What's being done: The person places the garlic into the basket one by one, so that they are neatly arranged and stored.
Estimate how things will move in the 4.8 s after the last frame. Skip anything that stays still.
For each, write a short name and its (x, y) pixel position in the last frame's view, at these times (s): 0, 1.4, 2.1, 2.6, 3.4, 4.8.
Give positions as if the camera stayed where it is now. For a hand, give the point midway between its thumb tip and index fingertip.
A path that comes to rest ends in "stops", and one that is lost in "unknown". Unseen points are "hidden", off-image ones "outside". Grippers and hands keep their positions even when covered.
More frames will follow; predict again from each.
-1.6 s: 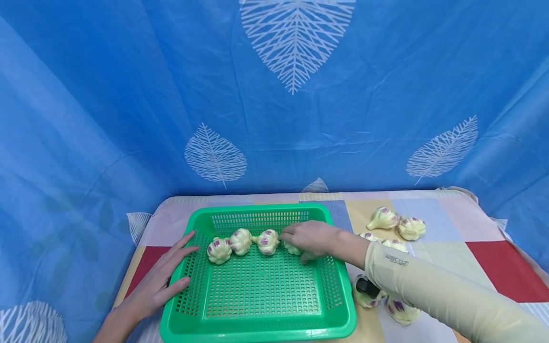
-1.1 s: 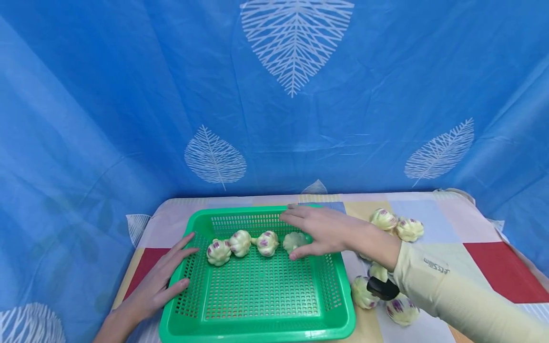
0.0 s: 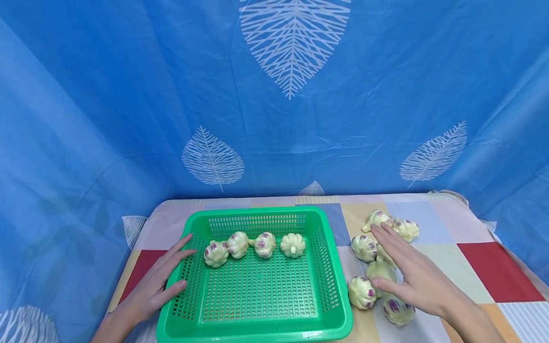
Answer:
white and purple garlic bulb: (398, 310) (398, 310) (399, 307) (413, 303) (364, 256) (239, 275)
right hand: (374, 254) (400, 300) (394, 303) (409, 299) (362, 257) (236, 285)

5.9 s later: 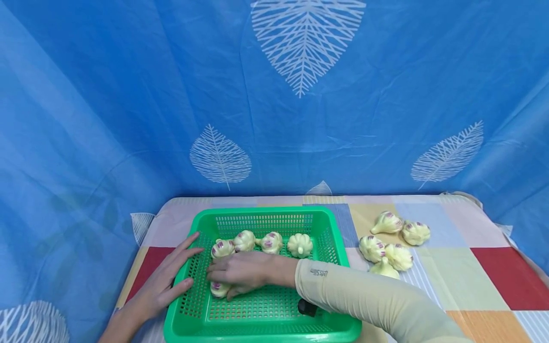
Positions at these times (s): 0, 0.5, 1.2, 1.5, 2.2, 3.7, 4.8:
right hand: (217, 292) (216, 290) (235, 256) (276, 252) (373, 255) (425, 275) (397, 250)

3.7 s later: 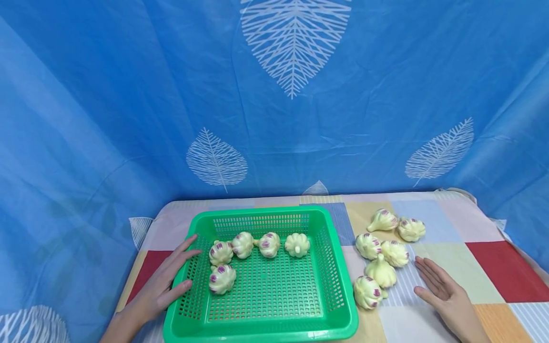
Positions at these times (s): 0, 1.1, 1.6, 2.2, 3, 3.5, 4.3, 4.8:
white and purple garlic bulb: (395, 253) (396, 251) (399, 252) (413, 242) (343, 241) (300, 254) (254, 272) (248, 278)
right hand: (421, 271) (394, 247) (397, 247) (412, 238) (339, 238) (293, 256) (249, 277) (244, 282)

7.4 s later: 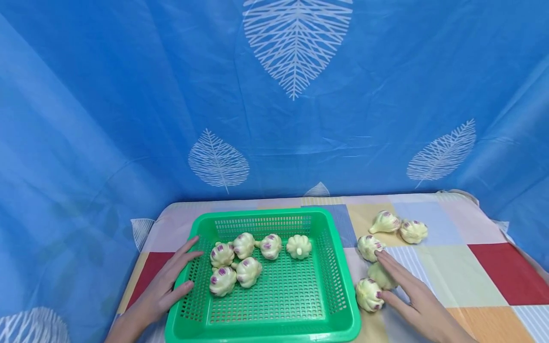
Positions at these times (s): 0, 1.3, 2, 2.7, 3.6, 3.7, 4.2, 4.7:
white and purple garlic bulb: (413, 232) (413, 232) (414, 231) (419, 229) (383, 221) (377, 222) (333, 236) (294, 261)
right hand: (381, 273) (428, 230) (414, 228) (420, 228) (381, 220) (375, 220) (330, 237) (289, 268)

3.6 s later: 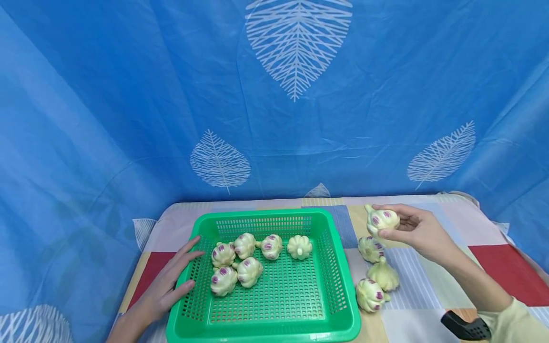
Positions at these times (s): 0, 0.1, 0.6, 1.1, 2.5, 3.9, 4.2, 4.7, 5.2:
white and purple garlic bulb: (383, 221) (377, 222) (334, 235) (294, 260) (269, 272) stops
right hand: (381, 220) (375, 221) (330, 237) (289, 268) (267, 280) (334, 247) (371, 249) (405, 269) (399, 295)

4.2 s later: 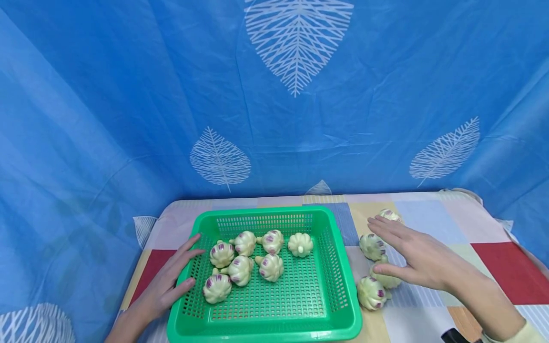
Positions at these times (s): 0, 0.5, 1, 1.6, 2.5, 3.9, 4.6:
pale white garlic bulb: (385, 275) (385, 275) (385, 275) (385, 275) (388, 272) (347, 252) (297, 272)
right hand: (373, 248) (408, 267) (402, 294) (393, 272) (392, 270) (350, 256) (296, 280)

